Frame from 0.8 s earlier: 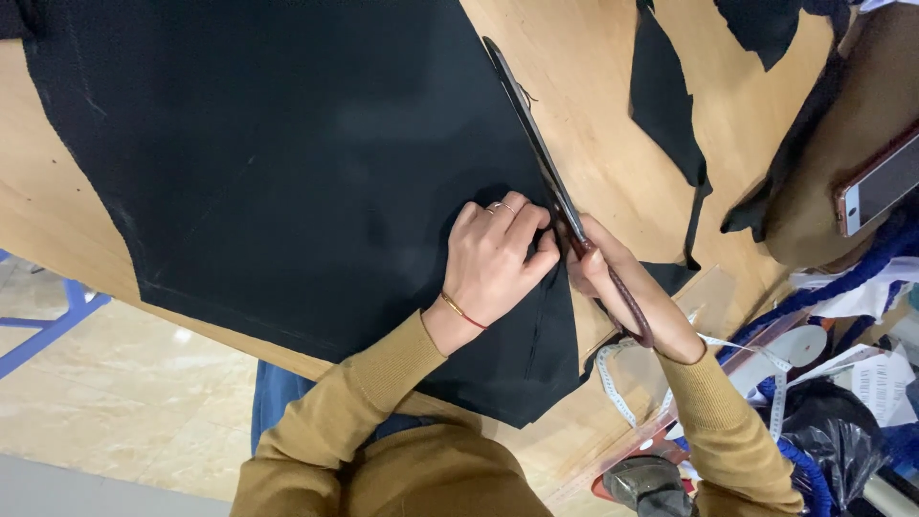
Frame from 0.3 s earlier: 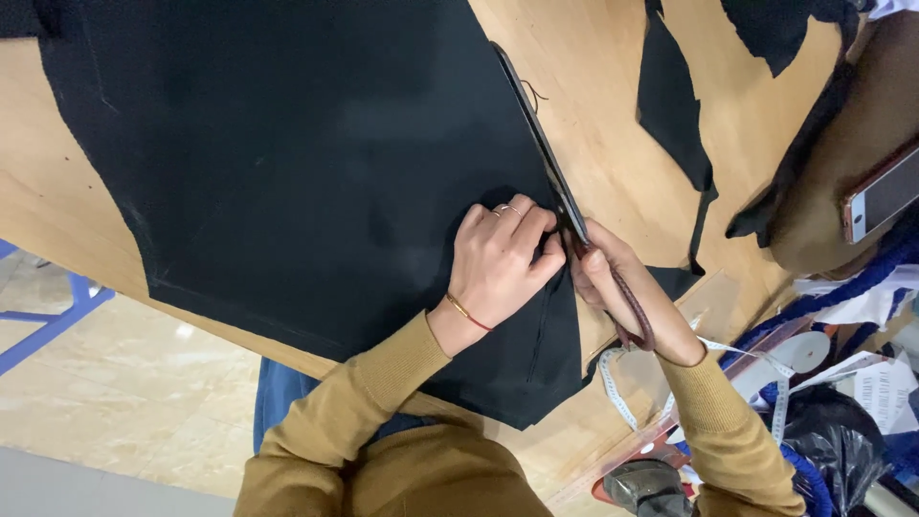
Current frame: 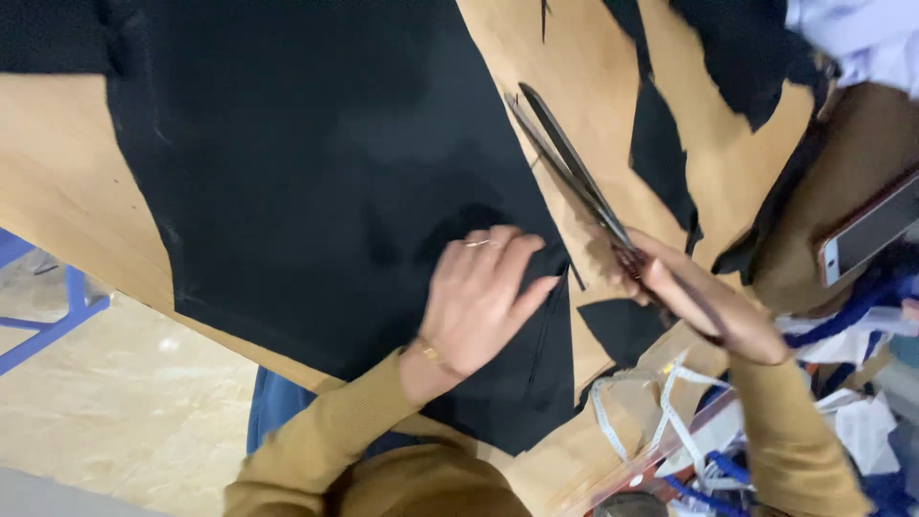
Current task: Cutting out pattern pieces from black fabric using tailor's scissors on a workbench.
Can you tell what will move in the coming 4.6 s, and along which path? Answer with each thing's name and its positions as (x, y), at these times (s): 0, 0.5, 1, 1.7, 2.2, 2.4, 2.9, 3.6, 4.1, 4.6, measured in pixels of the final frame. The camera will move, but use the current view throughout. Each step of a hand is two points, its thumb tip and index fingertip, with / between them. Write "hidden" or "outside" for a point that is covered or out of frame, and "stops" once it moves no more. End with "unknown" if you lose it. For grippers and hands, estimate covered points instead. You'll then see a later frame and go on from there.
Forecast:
large tailor's scissors with dark red handles: (606, 224) (668, 93) (652, 72) (643, 71) (610, 87) (599, 84) (586, 90) (539, 90) (514, 74) (500, 58)
left hand: (550, 274)/(532, 247) (167, 226)/(127, 200) (167, 231)/(132, 206) (173, 224)/(138, 207) (172, 221)/(137, 205) (173, 220)/(135, 202) (170, 216)/(133, 199) stops
right hand: (648, 261)/(594, 251) (691, 124)/(717, 134) (718, 95)/(641, 80) (691, 95)/(632, 99) (638, 117)/(584, 110) (630, 118)/(573, 108) (619, 123)/(605, 138) (565, 115)/(579, 144) (534, 95)/(549, 130) (522, 84)/(543, 115)

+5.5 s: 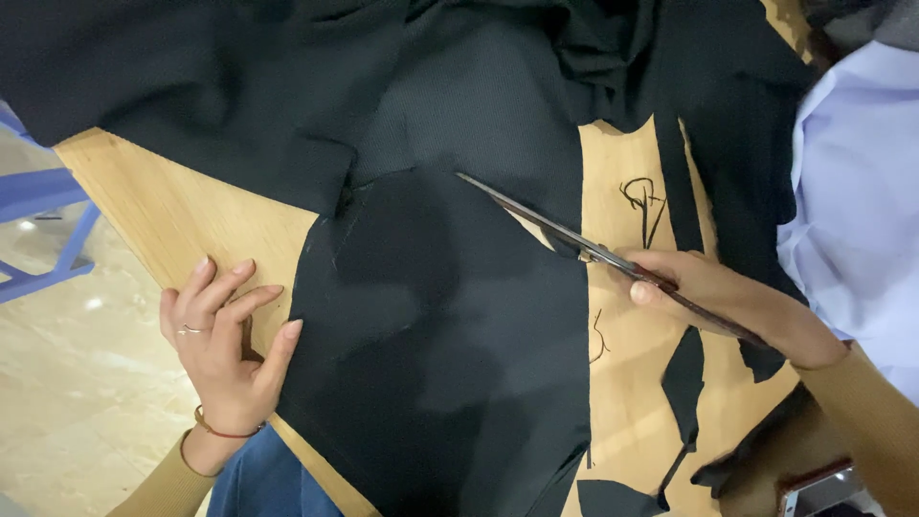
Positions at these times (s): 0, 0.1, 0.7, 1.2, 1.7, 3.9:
large tailor's scissors with dark red handles: (606, 256) (612, 254) (614, 230) (613, 220) (623, 217) (613, 236)
right hand: (625, 292)/(642, 298) (635, 289)/(650, 295) (628, 263)/(659, 268) (624, 260)/(665, 252) (629, 254)/(659, 250) outside

